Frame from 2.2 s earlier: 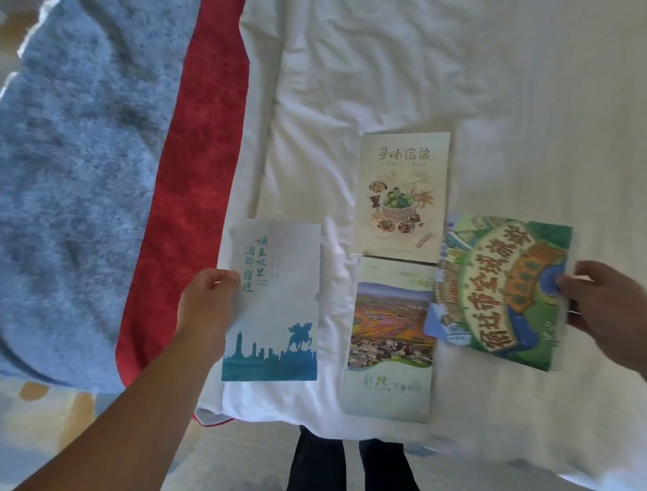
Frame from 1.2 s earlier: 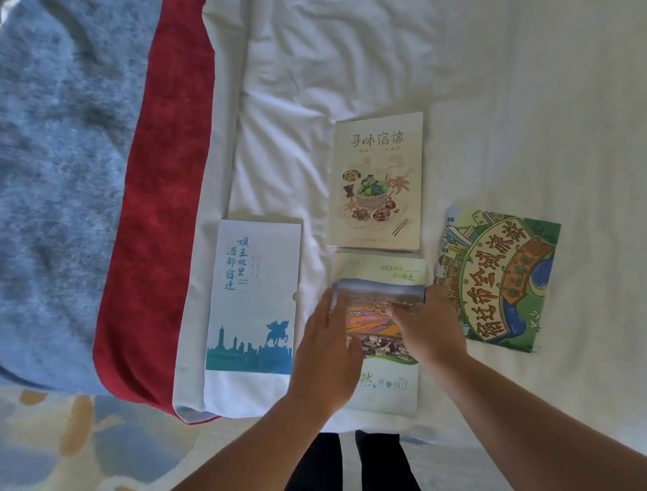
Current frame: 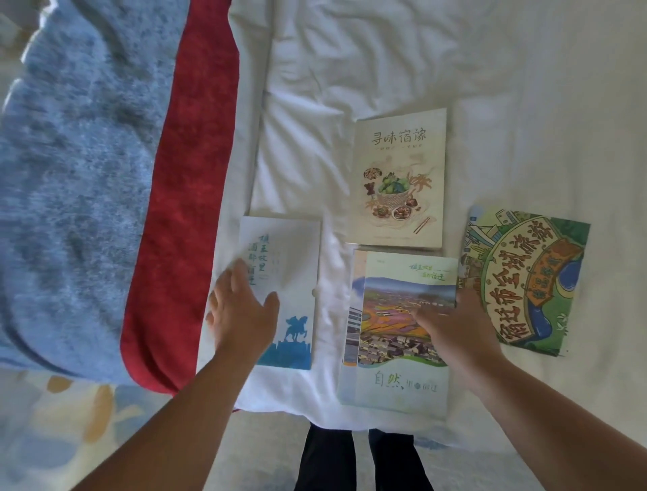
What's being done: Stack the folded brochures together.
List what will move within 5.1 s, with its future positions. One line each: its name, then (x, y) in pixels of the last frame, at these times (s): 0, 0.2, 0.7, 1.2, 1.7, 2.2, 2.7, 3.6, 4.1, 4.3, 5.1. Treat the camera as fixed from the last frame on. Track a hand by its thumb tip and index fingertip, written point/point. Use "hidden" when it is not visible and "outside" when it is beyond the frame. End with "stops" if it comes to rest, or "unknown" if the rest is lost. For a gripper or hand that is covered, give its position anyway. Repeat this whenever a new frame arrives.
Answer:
white and teal skyline brochure sleeve: (277, 292) (282, 297) (266, 299) (280, 317) (288, 320) (295, 314) (301, 310) (304, 300) (298, 295) (298, 295) (324, 304)
landscape photo brochure: (405, 334) (403, 335) (408, 334) (401, 332) (395, 326) (428, 339) (425, 350) (436, 367) (444, 375) (444, 377) (429, 368)
left hand: (272, 292)/(242, 263) (259, 274)/(248, 264) (227, 278)/(240, 268) (242, 284)/(257, 286) (247, 291)/(262, 292) (248, 287)/(262, 279) (253, 286)/(269, 277) (253, 278)/(272, 265) (249, 279)/(265, 265) (249, 279)/(265, 266) (266, 281)/(289, 271)
right hand: (415, 306)/(440, 295) (410, 304)/(437, 294) (432, 299)/(439, 302) (404, 296)/(416, 292) (413, 292)/(413, 291) (441, 287)/(437, 296) (435, 296)/(426, 299) (439, 311)/(436, 321) (449, 317)/(447, 324) (443, 322)/(445, 333) (433, 319)/(446, 331)

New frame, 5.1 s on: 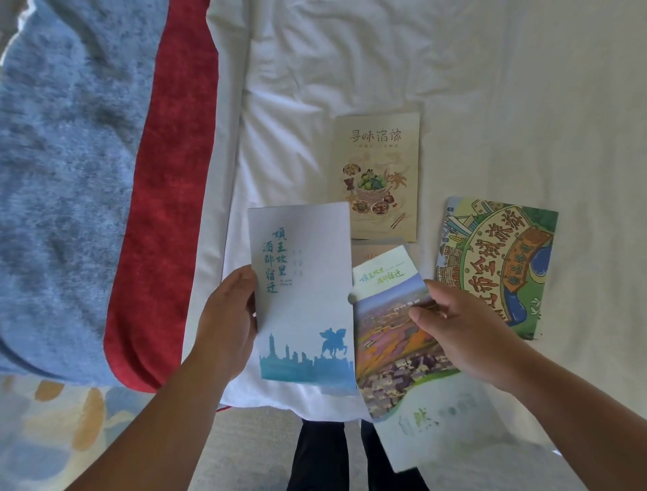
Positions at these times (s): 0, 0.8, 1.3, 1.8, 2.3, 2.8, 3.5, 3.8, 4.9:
white and teal skyline brochure sleeve: (304, 296) (312, 310) (284, 201) hidden hidden hidden hidden outside (358, 325)
landscape photo brochure: (409, 356) (415, 313) (568, 197) hidden hidden hidden hidden hidden hidden
left hand: (248, 276)/(270, 266) (262, 281)/(281, 278) (173, 126)/(204, 105) unknown
right hand: (411, 307)/(423, 318) (414, 260)/(412, 269) (598, 67)/(574, 38) unknown

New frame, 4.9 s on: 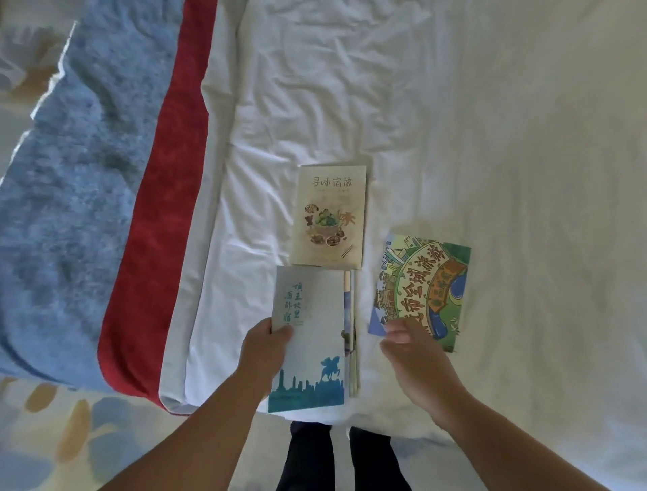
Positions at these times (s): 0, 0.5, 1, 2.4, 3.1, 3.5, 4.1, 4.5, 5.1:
white and teal skyline brochure sleeve: (308, 337) (316, 332) (319, 336) (318, 278) (318, 278) (318, 278) (318, 278) (318, 278) hidden
green cartoon tourist map: (422, 291) (422, 291) (422, 291) (382, 303) (322, 336) stops
cream food guide booklet: (329, 216) (329, 216) (329, 216) (329, 216) (329, 216) (329, 216) (329, 216) (321, 202) (323, 336)
left hand: (285, 327)/(290, 324) (305, 331)/(282, 322) (296, 329)/(292, 330) (284, 314)/(295, 323) (292, 321)/(291, 315) (296, 313)/(289, 306) (309, 227)/(298, 228) (290, 224)/(287, 218) (296, 353)/(282, 355)
right hand: (386, 341)/(382, 324) (311, 346)/(345, 306) (318, 347)/(341, 308) (415, 291)/(419, 288) (333, 344)/(366, 297) (314, 356)/(345, 304) (317, 357)/(341, 306) (331, 341)/(346, 302) (338, 344)/(352, 314)

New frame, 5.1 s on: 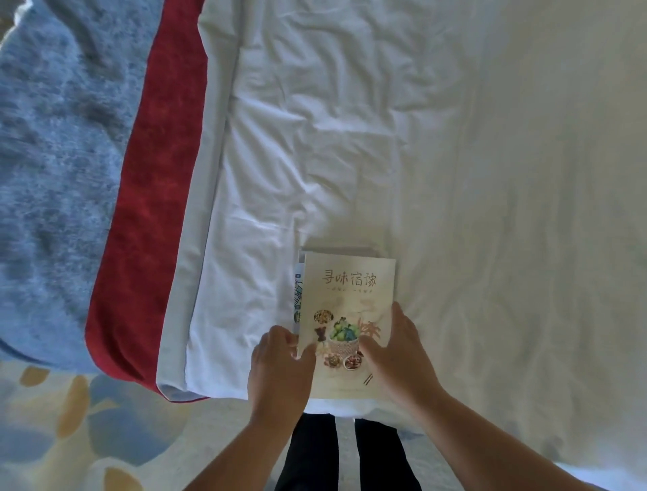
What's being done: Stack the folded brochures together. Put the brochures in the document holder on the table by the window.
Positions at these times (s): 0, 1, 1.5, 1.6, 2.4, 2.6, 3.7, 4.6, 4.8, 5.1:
green cartoon tourist map: (298, 299) (291, 283) hidden hidden hidden hidden hidden hidden hidden hidden
cream food guide booklet: (345, 325) (337, 326) (280, 265) (240, 236) hidden hidden hidden hidden hidden hidden
left hand: (312, 342)/(296, 344) (307, 313)/(309, 296) (228, 260)/(218, 223) (169, 235)/(140, 176) unknown
right hand: (362, 334)/(376, 299) (354, 314)/(371, 310) (335, 243)/(346, 207) (326, 205)/(324, 163) unknown

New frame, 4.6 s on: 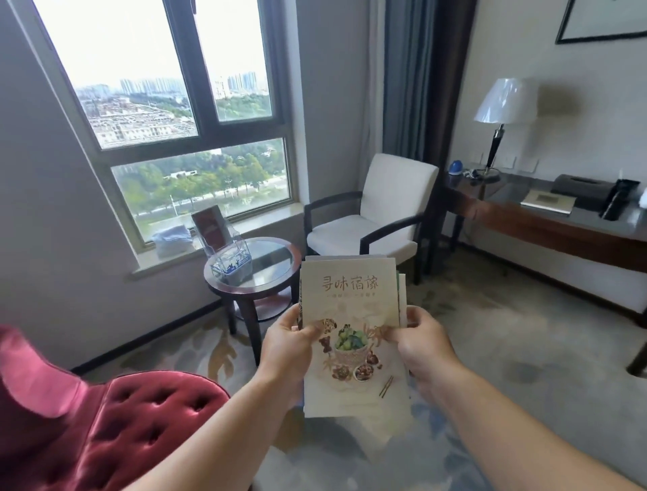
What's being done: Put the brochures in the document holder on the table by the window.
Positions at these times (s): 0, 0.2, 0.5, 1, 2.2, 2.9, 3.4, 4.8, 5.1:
green cartoon tourist map: hidden hidden hidden hidden hidden (273, 199) hidden (261, 205) (261, 205)
cream food guide booklet: (353, 337) (334, 305) (326, 270) (310, 231) (274, 217) (274, 248) hidden hidden (275, 241)
left hand: (319, 325)/(318, 301) (305, 296)/(306, 276) (304, 264)/(305, 248) (293, 228)/(292, 217) (261, 216)/(258, 214) (264, 249)/(263, 251) unknown
right hand: (379, 325)/(384, 309) (355, 294)/(360, 281) (343, 261)/(347, 251) (321, 225)/(323, 217) (280, 212)/(280, 210) (283, 244)/(281, 243) unknown

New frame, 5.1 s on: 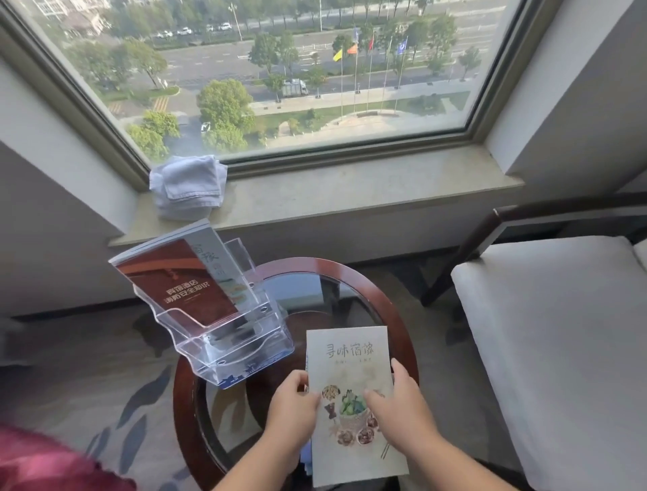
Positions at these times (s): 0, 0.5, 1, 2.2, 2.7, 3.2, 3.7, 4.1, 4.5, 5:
cream food guide booklet: (354, 404) (352, 408) (308, 391) (174, 310) (147, 259) (176, 288) (205, 313) (172, 297) (157, 291) (178, 297)
left hand: (313, 395)/(322, 390) (310, 392)/(319, 388) (263, 381)/(268, 376) (108, 308)/(114, 314) (86, 264)/(79, 266) (123, 289)/(118, 295) (154, 315)/(159, 316) (118, 311)/(123, 312) (105, 313)/(108, 310) (129, 313)/(133, 314)
right hand: (366, 392)/(371, 366) (366, 395)/(367, 373) (338, 360)/(337, 355) (220, 269)/(214, 277) (198, 221)/(190, 228) (220, 252)/(216, 259) (242, 275)/(235, 284) (206, 252)/(200, 261) (188, 243)/(184, 248) (214, 254)/(210, 261)

